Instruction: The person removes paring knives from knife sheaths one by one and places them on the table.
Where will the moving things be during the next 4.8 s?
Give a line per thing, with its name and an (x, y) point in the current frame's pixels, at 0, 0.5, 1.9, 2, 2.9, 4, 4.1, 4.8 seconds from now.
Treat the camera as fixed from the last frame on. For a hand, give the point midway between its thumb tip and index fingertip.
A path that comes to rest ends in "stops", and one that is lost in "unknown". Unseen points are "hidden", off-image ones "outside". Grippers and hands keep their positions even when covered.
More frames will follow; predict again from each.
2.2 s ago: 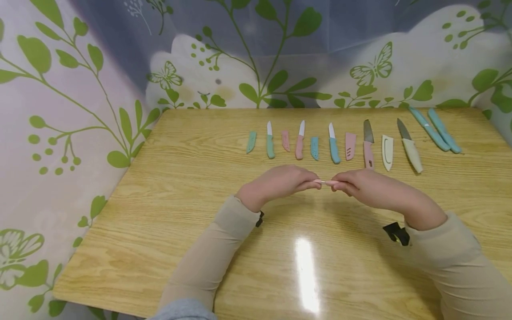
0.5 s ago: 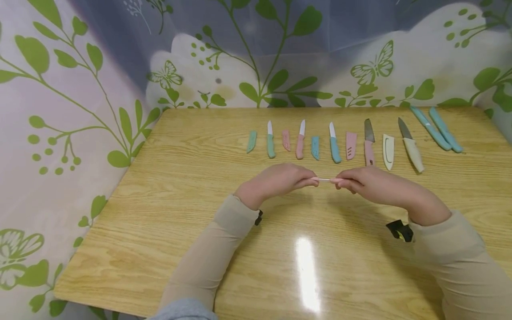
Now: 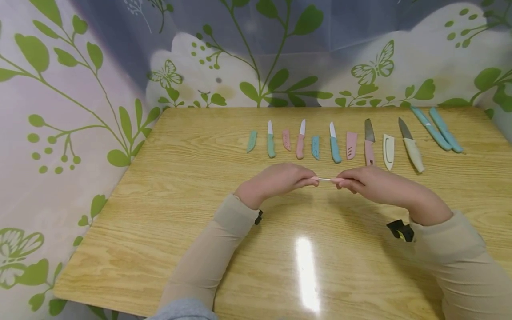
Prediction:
pink paring knife with white blade: (336, 180) (336, 180) (337, 182) (338, 182) (339, 183) (341, 183) (341, 183) (354, 170)
small pink knife sheath: (315, 179) (316, 178) (312, 180) (313, 180) (312, 180) (311, 181) (311, 180) (291, 164)
left hand: (312, 185) (312, 185) (312, 184) (312, 184) (312, 184) (311, 185) (310, 185) (292, 171)
right hand: (330, 184) (331, 184) (335, 186) (335, 186) (335, 185) (337, 185) (338, 185) (354, 176)

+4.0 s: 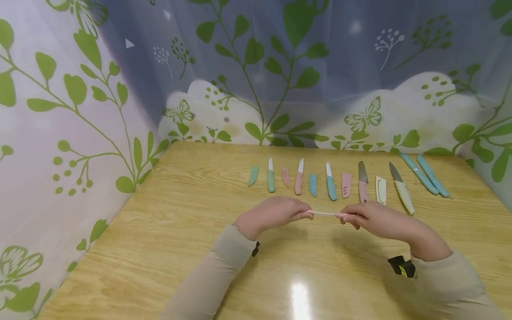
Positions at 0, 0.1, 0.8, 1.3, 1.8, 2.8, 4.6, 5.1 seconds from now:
pink paring knife with white blade: (338, 215) (337, 215) (345, 204) (310, 209) (284, 224) (280, 221) stops
small pink knife sheath: (310, 212) (309, 211) (289, 194) (267, 198) (264, 220) stops
left hand: (309, 215) (308, 215) (291, 201) (268, 199) (266, 214) (269, 211) stops
right hand: (334, 216) (334, 216) (349, 208) (313, 213) (294, 223) (291, 215) unknown

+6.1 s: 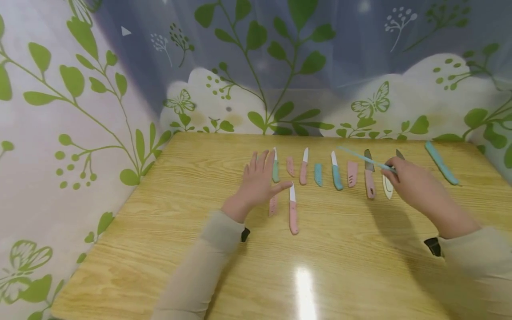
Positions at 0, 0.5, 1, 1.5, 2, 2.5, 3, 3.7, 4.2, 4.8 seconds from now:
blue paring knife with white blade: (382, 165) (344, 195) (340, 203) stops
blue knife sheath: (352, 152) (319, 189) (328, 203) (328, 205) (327, 204) (326, 203) stops
left hand: (281, 167) (317, 178) (331, 197) (330, 204) (324, 209) stops
right hand: (375, 170) (339, 197) (332, 204) (333, 206) (334, 206) (334, 206) (336, 205) stops

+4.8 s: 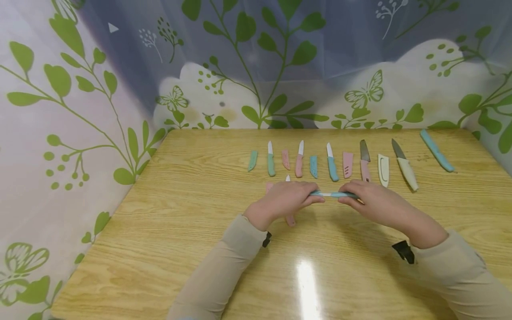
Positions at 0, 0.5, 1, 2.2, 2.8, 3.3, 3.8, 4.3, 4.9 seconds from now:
blue paring knife with white blade: (338, 194) (338, 194) (339, 194) (341, 192) (343, 193) (348, 187) (348, 183) (335, 198) (334, 206)
blue knife sheath: (316, 193) (315, 193) (316, 193) (313, 191) (311, 190) (304, 184) (305, 185) (306, 205) (309, 205)
left hand: (316, 200) (316, 199) (316, 198) (314, 197) (313, 197) (305, 190) (303, 184) (308, 196) (307, 193)
right hand: (334, 198) (335, 197) (336, 198) (339, 196) (340, 196) (346, 190) (345, 187) (333, 204) (329, 204)

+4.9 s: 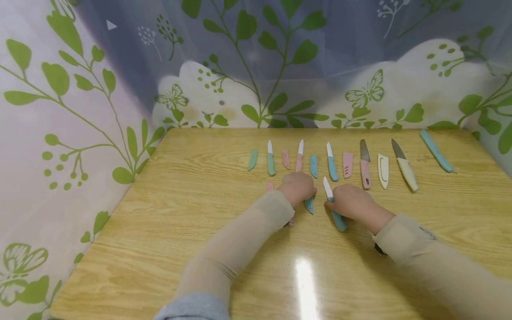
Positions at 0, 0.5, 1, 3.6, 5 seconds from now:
teal paring knife in sheath: (437, 151) (437, 151) (437, 151) (417, 136) (332, 190)
left hand: (307, 193) (306, 193) (306, 194) (308, 154) (323, 193)
right hand: (329, 204) (327, 203) (362, 161) (414, 149) (331, 190)

